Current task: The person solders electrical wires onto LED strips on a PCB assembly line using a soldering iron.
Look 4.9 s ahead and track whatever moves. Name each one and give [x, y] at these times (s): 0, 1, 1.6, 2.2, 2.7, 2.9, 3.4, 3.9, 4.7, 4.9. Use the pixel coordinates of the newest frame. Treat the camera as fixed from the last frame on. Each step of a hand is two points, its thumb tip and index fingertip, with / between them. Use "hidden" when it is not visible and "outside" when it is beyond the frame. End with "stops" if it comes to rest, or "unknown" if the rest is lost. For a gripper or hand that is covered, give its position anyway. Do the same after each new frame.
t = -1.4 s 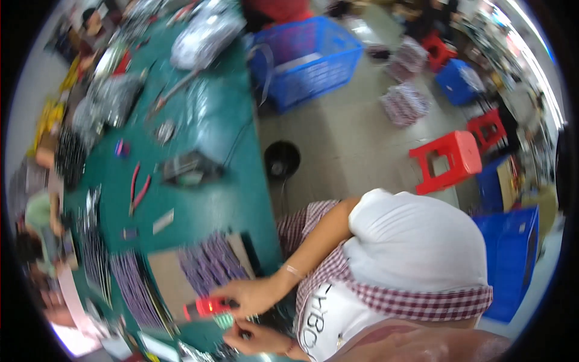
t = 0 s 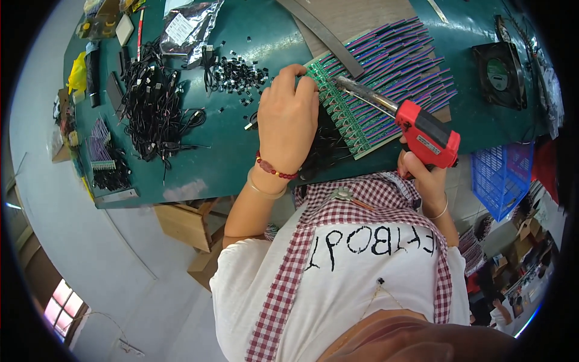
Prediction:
red soldering gun: [422, 131] [419, 137] [425, 138] [427, 140] [424, 140] [422, 141] [426, 142] [425, 144] [434, 142] [437, 142]
black USB cable: [253, 120] [255, 121] [256, 121] [255, 119] [249, 102] [248, 100] stops
right hand: [404, 156]/[404, 138] [401, 162]/[405, 147] [406, 159]/[408, 139] [409, 161]/[408, 140] [406, 162]/[406, 144] [406, 163]/[406, 149] [408, 163]/[409, 142] [405, 165]/[406, 145] [413, 162]/[414, 139] [415, 162]/[416, 138]

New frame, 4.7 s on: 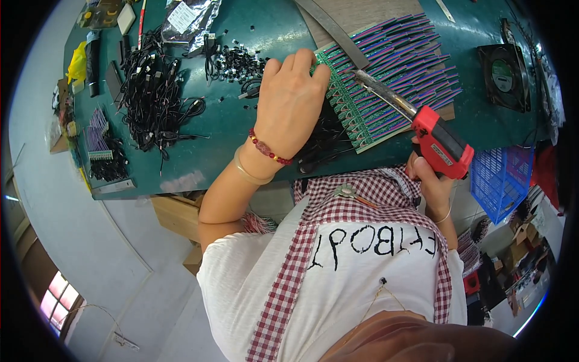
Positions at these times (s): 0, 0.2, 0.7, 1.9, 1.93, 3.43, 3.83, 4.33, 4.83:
red soldering gun: [438, 139] [440, 139] [462, 125] [482, 105] [481, 105] [396, 79] [407, 79] [397, 84] [386, 89]
black USB cable: [251, 88] [250, 88] hidden [266, 97] stops
black USB cable: hidden hidden hidden [209, 136] [202, 133] [324, 131] [328, 133] [332, 139] [350, 126]
left hand: [315, 81]/[317, 76] [315, 81]/[317, 75] [315, 113]/[312, 92] [206, 115]/[203, 117] [195, 112]/[196, 114] [346, 116]/[339, 118] [346, 119]/[342, 120] [355, 130]/[354, 126] [342, 124]/[343, 121]
right hand: [415, 158]/[417, 135] [417, 158]/[419, 135] [443, 145]/[436, 123] [464, 123]/[452, 99] [463, 122]/[452, 99] [360, 123]/[362, 113] [368, 120]/[370, 109] [371, 128]/[371, 113] [366, 131]/[369, 122]

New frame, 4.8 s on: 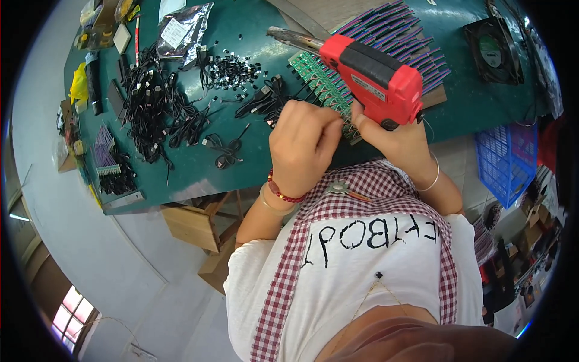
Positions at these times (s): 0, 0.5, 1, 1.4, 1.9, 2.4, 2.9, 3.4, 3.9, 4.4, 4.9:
red soldering gun: [369, 79] [418, 96] [414, 109] [421, 109] [420, 113] [417, 115] [424, 113] [443, 105] [447, 91] [381, 64] [405, 43]
black USB cable: [342, 120] [241, 111] [239, 110] [238, 110] [240, 109] [240, 109] [240, 109] [261, 95] stops
black USB cable: [226, 149] [226, 149] [226, 149] [226, 149] [226, 149] [226, 149] [226, 149] [221, 143] [216, 136] [305, 117] [303, 117]
left hand: [331, 118]/[330, 114] [300, 73]/[296, 71] [301, 72]/[297, 70] [301, 71]/[296, 71] [302, 74]/[296, 72] [304, 74]/[298, 71] [304, 74]/[299, 69] [263, 106]/[254, 99] [233, 120]/[229, 118] [333, 104]/[329, 103] [334, 105]/[330, 110]
right hand: [355, 122]/[356, 113] [400, 122]/[401, 112] [398, 133]/[400, 118] [400, 137]/[404, 119] [400, 141]/[403, 120] [399, 143]/[401, 125] [403, 138]/[406, 117] [420, 129]/[420, 107] [422, 119]/[416, 93] [345, 106]/[348, 84] [371, 90]/[369, 75]

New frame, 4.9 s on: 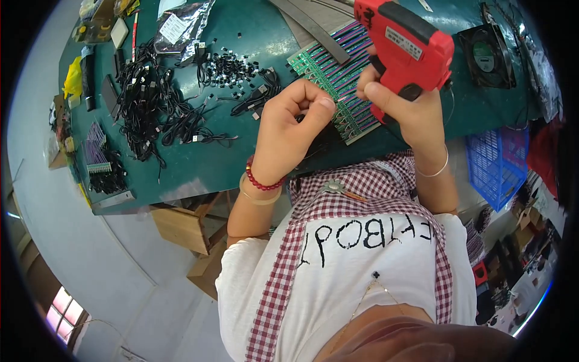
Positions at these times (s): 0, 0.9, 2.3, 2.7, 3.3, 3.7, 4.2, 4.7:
red soldering gun: [403, 45] [391, 52] [412, 101] [405, 100] [413, 102] [411, 105] stops
black USB cable: [301, 115] [321, 123] [236, 108] [235, 107] hidden hidden hidden hidden
left hand: [332, 104]/[328, 109] [343, 116]/[339, 113] [294, 67]/[290, 67] [293, 65]/[288, 66] [294, 63]/[288, 66] [293, 63]/[289, 61] stops
right hand: [369, 89]/[367, 75] [362, 101]/[361, 78] [390, 128]/[394, 116] [388, 128]/[391, 119] [393, 130]/[397, 120] [392, 131]/[393, 117] [389, 135]/[392, 125] [393, 134]/[397, 120]

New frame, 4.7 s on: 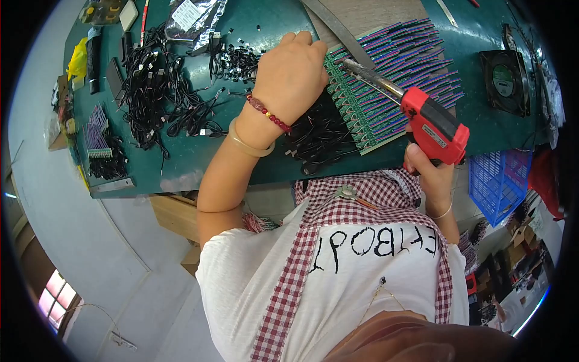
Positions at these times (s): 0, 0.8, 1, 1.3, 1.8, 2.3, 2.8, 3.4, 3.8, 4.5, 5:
red soldering gun: [431, 124] [429, 125] [429, 125] [435, 124] [456, 122] [481, 109] [415, 87] [432, 82] [387, 62] [417, 67] [434, 86]
black USB cable: hidden hidden hidden hidden hidden [237, 132] [275, 129] [354, 127] [342, 117] [370, 109] [373, 139]
left hand: [315, 63]/[313, 61] [317, 63]/[313, 61] [317, 63]/[312, 61] [317, 63]/[313, 60] [319, 91]/[311, 76] [233, 140]/[233, 128] [279, 120]/[281, 119] [374, 118]/[373, 115] [350, 102]/[339, 104] [369, 91]/[360, 101] [378, 121]/[376, 125]
right hand: [408, 148]/[412, 134] [405, 149]/[410, 138] [405, 148]/[410, 139] [410, 145]/[414, 131] [430, 138]/[430, 117] [451, 123]/[452, 109] [399, 135]/[406, 101] [407, 120]/[408, 107] [380, 106]/[391, 62] [395, 111]/[412, 72] [405, 121]/[412, 89]

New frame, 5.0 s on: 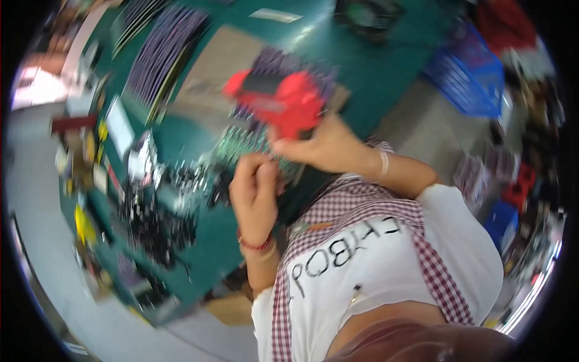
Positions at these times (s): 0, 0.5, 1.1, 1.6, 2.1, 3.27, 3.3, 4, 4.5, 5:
red soldering gun: [279, 102] [269, 101] [263, 130] [263, 119] [303, 108] [307, 114] [307, 114] [307, 122] [313, 114] [440, 1]
black USB cable: [276, 176] [271, 178] [249, 199] [253, 200] [219, 163] [217, 157] [217, 157] [224, 151] [224, 149] [214, 167]
left hand: [267, 163]/[271, 166] [264, 160]/[268, 160] [261, 184]/[256, 183] [256, 182]/[252, 184] [218, 156]/[218, 159] [216, 153]/[214, 156] [216, 153]/[214, 156] [218, 154]/[216, 157] [219, 153]/[216, 157] [218, 161]/[214, 161]
right hand: [279, 148]/[268, 122] [269, 151]/[265, 137] [267, 174]/[262, 163] [264, 162]/[260, 154] [306, 143]/[298, 125] [310, 148]/[305, 129] [310, 148]/[305, 129] [311, 153]/[306, 134] [315, 148]/[312, 129] outside

